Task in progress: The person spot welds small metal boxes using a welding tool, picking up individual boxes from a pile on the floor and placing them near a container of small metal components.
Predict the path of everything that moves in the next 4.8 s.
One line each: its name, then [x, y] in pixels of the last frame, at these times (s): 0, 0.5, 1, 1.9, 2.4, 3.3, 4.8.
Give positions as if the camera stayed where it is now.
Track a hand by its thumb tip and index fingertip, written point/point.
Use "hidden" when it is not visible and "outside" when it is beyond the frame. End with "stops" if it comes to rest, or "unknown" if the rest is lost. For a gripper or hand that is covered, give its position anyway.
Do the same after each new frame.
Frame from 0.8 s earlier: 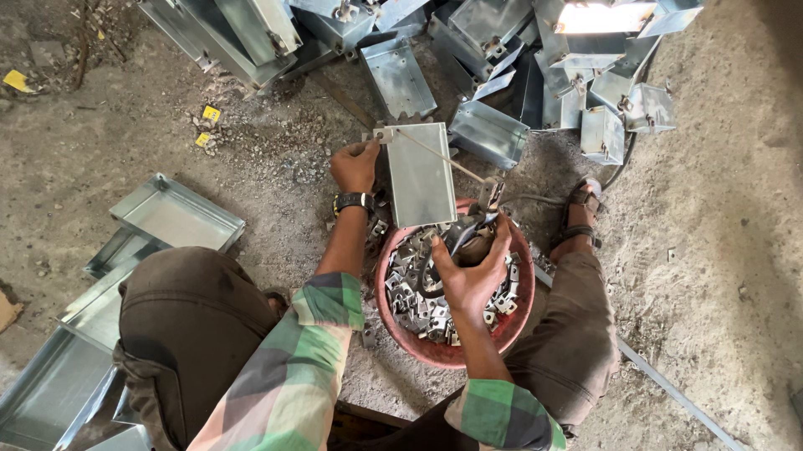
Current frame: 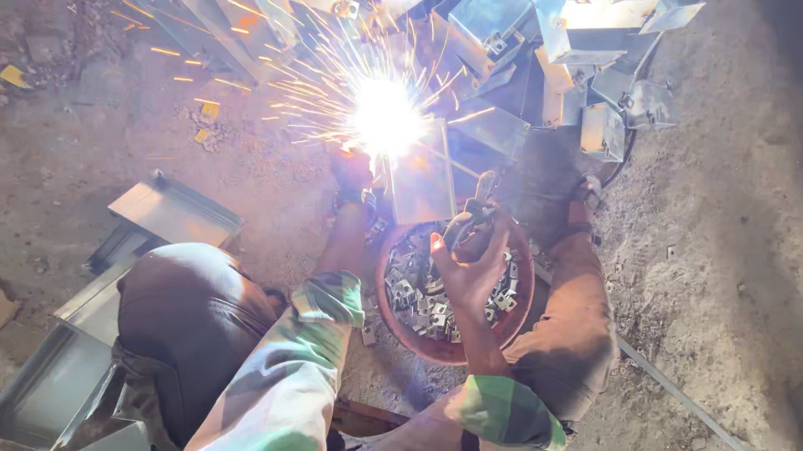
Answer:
welding electrode holder: [474, 213] [470, 223] [468, 229] [454, 231] [452, 230] [461, 220] [641, 254]
left hand: [371, 142]/[367, 144] [371, 138]/[365, 145] [377, 138]/[370, 145] [332, 115]/[331, 117] [318, 106]/[313, 97] [314, 104]/[314, 100] [491, 183]/[490, 160]
right hand: [436, 241]/[491, 209] [429, 245]/[490, 215] [432, 250]/[496, 221] [422, 256]/[479, 222] [418, 260]/[475, 222] [423, 238]/[483, 206] [602, 244]/[664, 254]

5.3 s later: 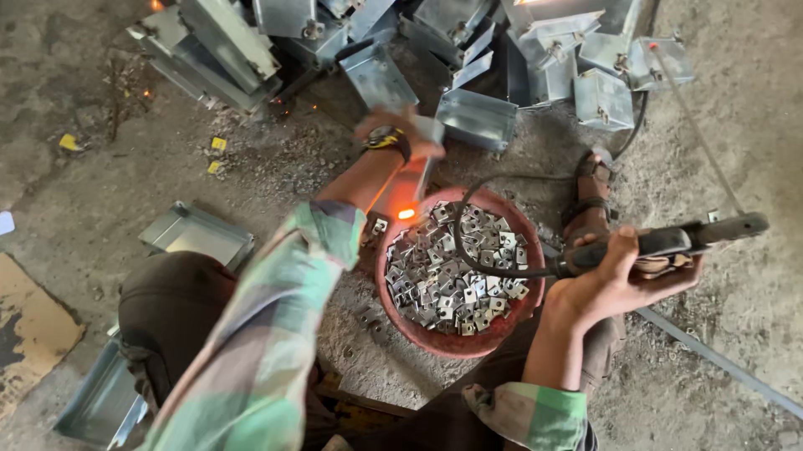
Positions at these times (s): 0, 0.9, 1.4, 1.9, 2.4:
welding electrode holder: [665, 242] [578, 216] [576, 219] [528, 206] [463, 200]
rectangular sheet metal box: [412, 169] [395, 170] stops
small metal bracket: [417, 213] [441, 200] stops
small metal bracket: hidden hidden hidden [352, 220] [364, 136]
left hand: [436, 162]/[409, 117] [407, 263]/[400, 243] [434, 230]/[433, 220] [346, 220]/[342, 220] [359, 143]/[359, 146]
right hand: [628, 235]/[693, 241] [535, 218]/[606, 211] [535, 219]/[606, 210] [484, 220]/[545, 196] [425, 213]/[479, 186]

